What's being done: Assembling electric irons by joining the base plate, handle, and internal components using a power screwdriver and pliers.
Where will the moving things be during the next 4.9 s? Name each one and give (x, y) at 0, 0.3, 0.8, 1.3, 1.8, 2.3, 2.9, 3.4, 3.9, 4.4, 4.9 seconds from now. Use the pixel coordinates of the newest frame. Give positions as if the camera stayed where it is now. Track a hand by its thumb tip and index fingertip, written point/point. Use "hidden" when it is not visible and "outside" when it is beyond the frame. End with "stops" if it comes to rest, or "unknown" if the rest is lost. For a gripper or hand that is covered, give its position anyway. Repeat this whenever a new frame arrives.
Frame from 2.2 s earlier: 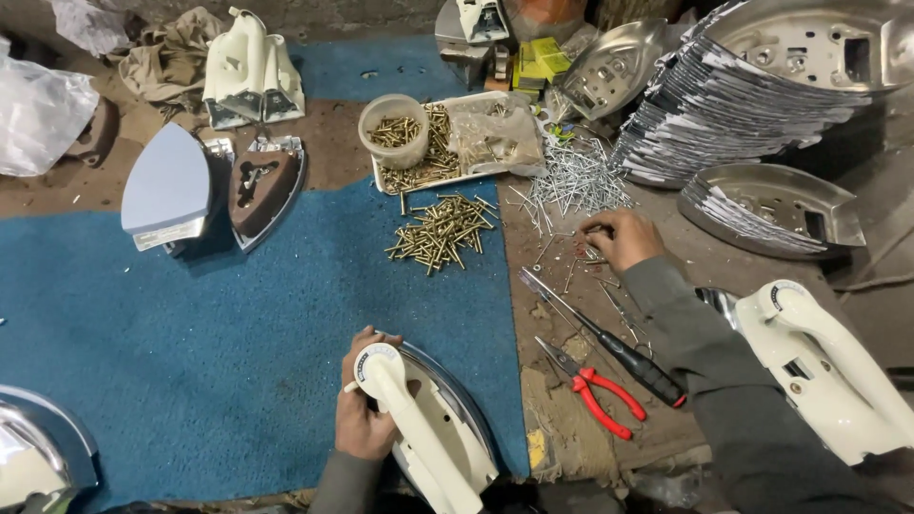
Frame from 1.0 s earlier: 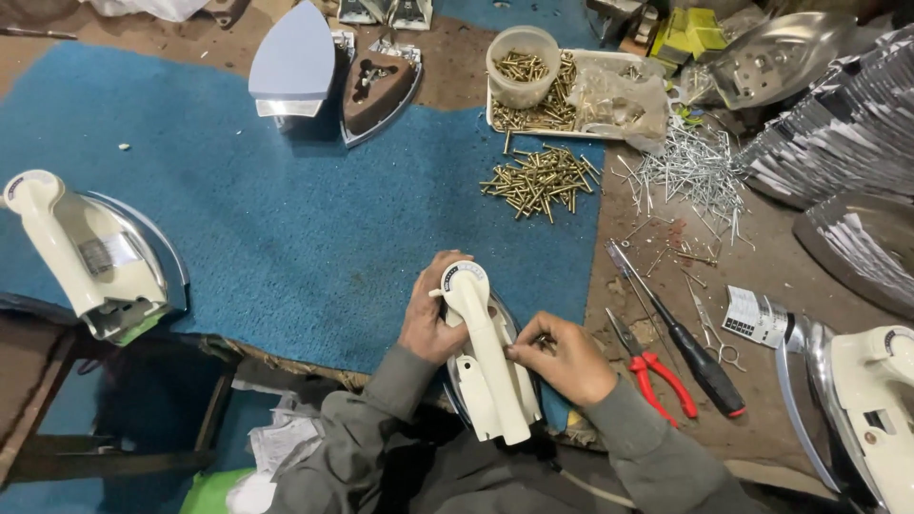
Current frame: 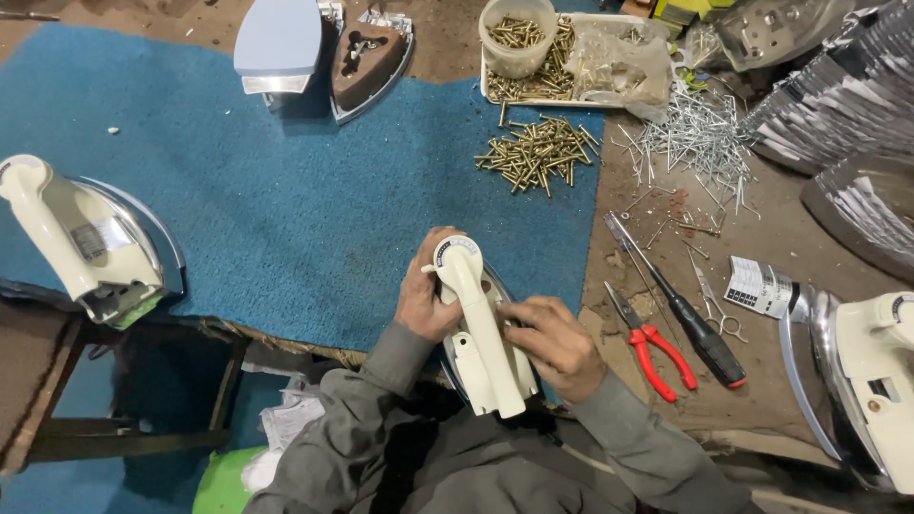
cream electric iron: (480, 328) (483, 327) (485, 329) (487, 326) (487, 330) (483, 327) (479, 326) (465, 291) (473, 306) (467, 284) (520, 296)
black screwdriver with red cap: (683, 308) (683, 308) (683, 308) (683, 308) (772, 281) (605, 321) (560, 329) (543, 312) (552, 350) (589, 371) (633, 396)
left hand: (491, 286)/(461, 235) (492, 286)/(461, 234) (489, 288)/(457, 238) (487, 288)/(457, 239) (482, 286)/(464, 236) (485, 285)/(464, 236) (473, 286)/(462, 236) (462, 282)/(455, 242) (479, 285)/(461, 235) (480, 278)/(463, 228) (521, 292)/(506, 240)
right hand: (508, 334)/(500, 332) (512, 329)/(507, 310) (510, 326)/(505, 319) (535, 314)/(541, 323) (745, 285)/(788, 255) (559, 332)/(584, 310) (506, 364)/(502, 283) (504, 361)/(473, 309) (552, 374)/(463, 364) (533, 421)/(513, 383) (682, 389)/(587, 380)

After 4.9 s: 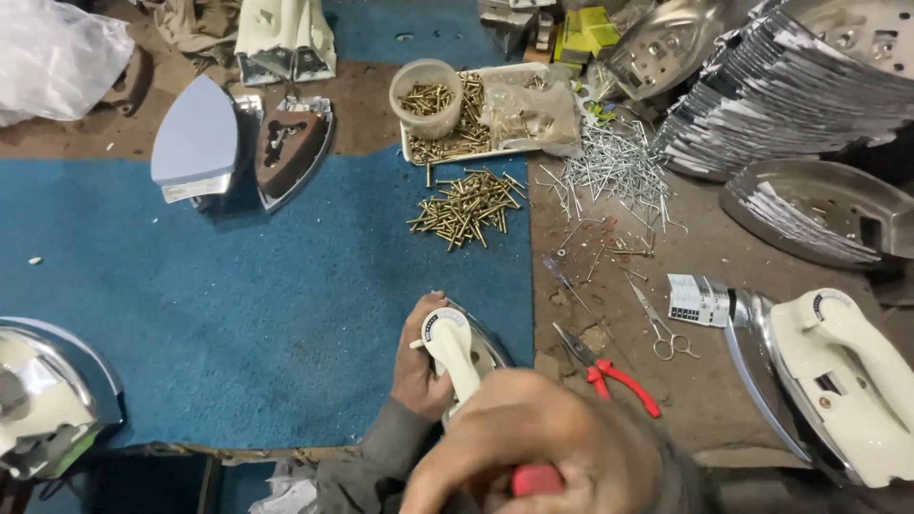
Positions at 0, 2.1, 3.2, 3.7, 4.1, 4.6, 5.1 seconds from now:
cream electric iron: (463, 360) (473, 384) stops
black screwdriver with red cap: (534, 480) (675, 344) (652, 341) stops
brass screw: hidden hidden hidden hidden hidden (534, 412) (535, 431)
left hand: (469, 351)/(444, 304) (461, 504)/(456, 438) unknown
right hand: (530, 499)/(474, 482) (636, 257)/(641, 228) (635, 249)/(629, 245) (653, 289)/(658, 285) (642, 259)/(639, 254) (531, 446)/(526, 436) (531, 447)/(556, 438)

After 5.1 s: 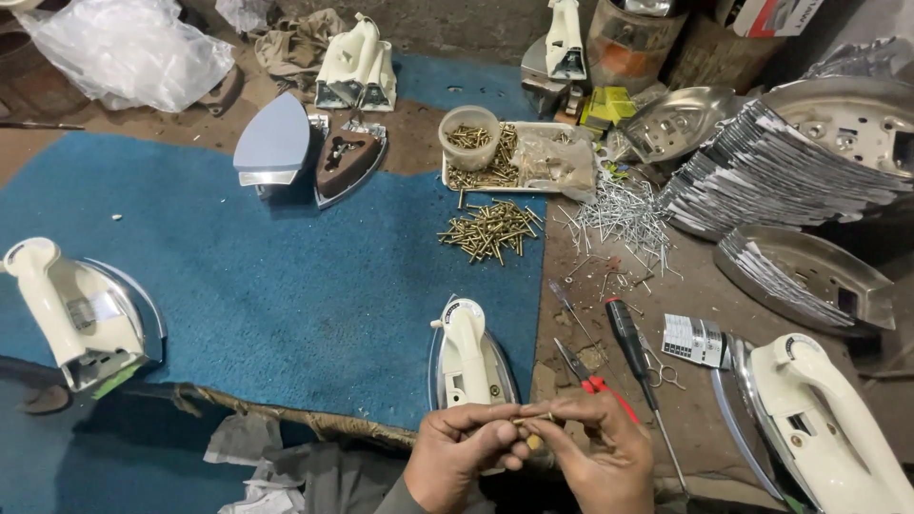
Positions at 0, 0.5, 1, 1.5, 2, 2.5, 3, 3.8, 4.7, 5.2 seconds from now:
black screwdriver with red cap: (643, 380) (644, 368) (690, 346) (537, 369) (536, 359) (548, 438) (510, 356) (523, 354) (544, 371) (528, 349)
brass screw: (531, 418) (430, 369) (440, 385) (449, 399) (449, 401) (450, 400) (450, 398) (431, 410) (416, 413) (427, 407)
left hand: (511, 429)/(520, 410) (426, 378)/(426, 352) (457, 405)/(460, 390) (445, 401)/(449, 384) (425, 423)/(417, 389) (462, 447)/(453, 398) (452, 413)/(457, 381) (446, 449)/(455, 408) (456, 509)/(434, 435) (443, 441)/(451, 401)
right hand: (528, 424)/(552, 415) (628, 373)/(644, 348) (658, 347)/(695, 321) (471, 402)/(478, 371) (459, 398)/(470, 357) (456, 457)/(468, 432) (429, 396)/(429, 379) (434, 395)/(448, 379) (465, 405)/(462, 364) (446, 392)/(456, 364)

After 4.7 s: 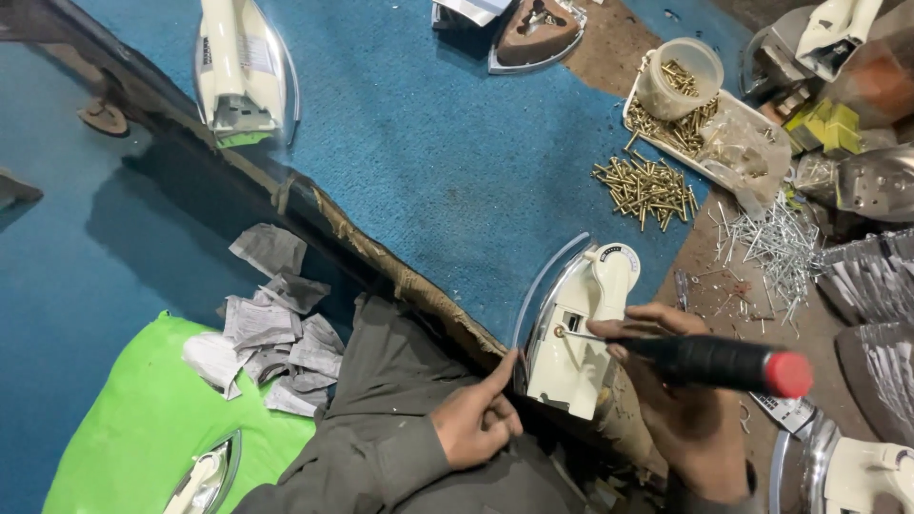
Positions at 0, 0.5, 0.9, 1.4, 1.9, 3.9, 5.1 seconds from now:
black screwdriver with red cap: (668, 354) (670, 326) (673, 324) (662, 335) (642, 334) (697, 323) (673, 335)
left hand: (514, 423)/(515, 351) (546, 365)/(544, 330) (544, 361)/(546, 332) (540, 359)/(549, 332) (525, 351)/(529, 311) (506, 444)/(515, 366) (505, 445)/(515, 364)
right hand: (621, 351)/(639, 312) (613, 330)/(641, 310) (618, 330)/(645, 306) (617, 335)/(631, 321) (580, 325)/(606, 321) (775, 300)/(734, 272) (799, 391)/(790, 292)

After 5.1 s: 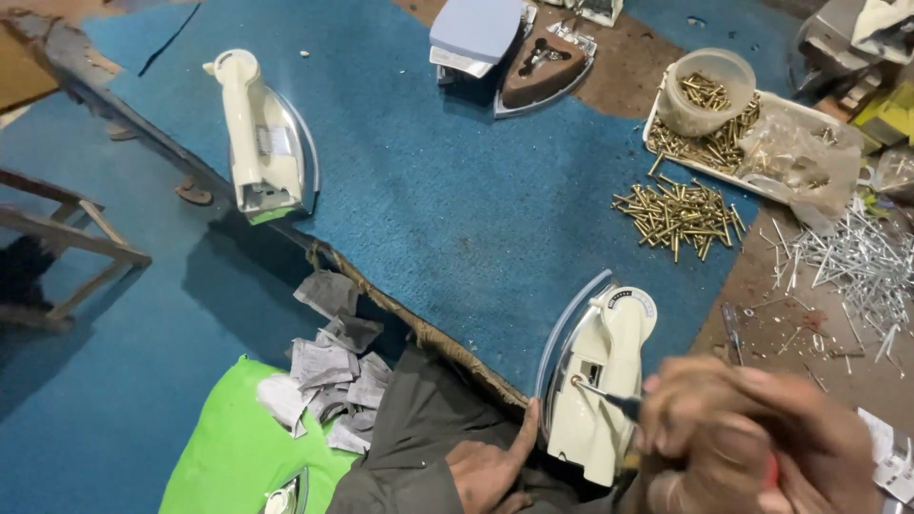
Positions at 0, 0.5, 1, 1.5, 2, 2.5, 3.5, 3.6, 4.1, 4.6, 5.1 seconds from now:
cream electric iron: (597, 383) (597, 383) (597, 383) (597, 383) (597, 383) (597, 383) (605, 398) (612, 396) (657, 376) (625, 371) (625, 371)
black screwdriver with red cap: (636, 410) (643, 394) (635, 409) (633, 393) (637, 411) (710, 407) (773, 404) stops
brass screw: (577, 380) (577, 380) (577, 380) (577, 380) (577, 380) (577, 380) (573, 387) (581, 388) (610, 356) (580, 344) (580, 344)
left hand: (530, 500)/(540, 410) (522, 487)/(543, 420) (522, 483)/(538, 416) (521, 489)/(538, 411) (527, 483)/(545, 404) (531, 458)/(519, 401) (526, 302)/(561, 311) (533, 304)/(571, 303) (564, 254)/(553, 228) (542, 502)/outside outside
right hand: (758, 495)/(751, 368) (820, 488)/(768, 469) (726, 471)/(652, 440) (764, 450)/(701, 398) outside/(691, 454) unknown

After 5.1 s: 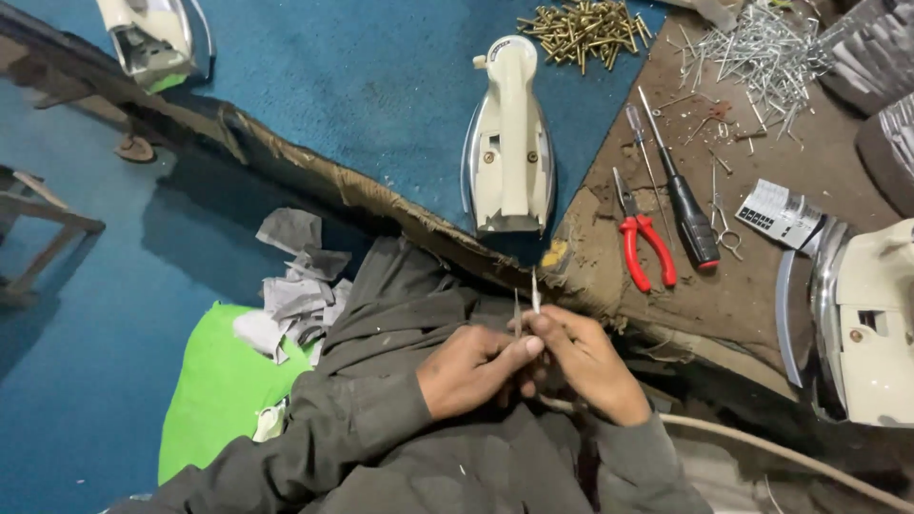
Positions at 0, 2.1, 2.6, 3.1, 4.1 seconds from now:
thin clear-handled tester screwdriver: (643, 150) (643, 150) (643, 150) (643, 150) (594, 280)
beige power cord: (685, 424) hidden hidden (542, 270) (545, 298)
right hand: (543, 318)/(515, 334) (514, 6)/(524, 36) (473, 87)/(483, 27) (489, 86)/(481, 62) (662, 299)/(644, 299)

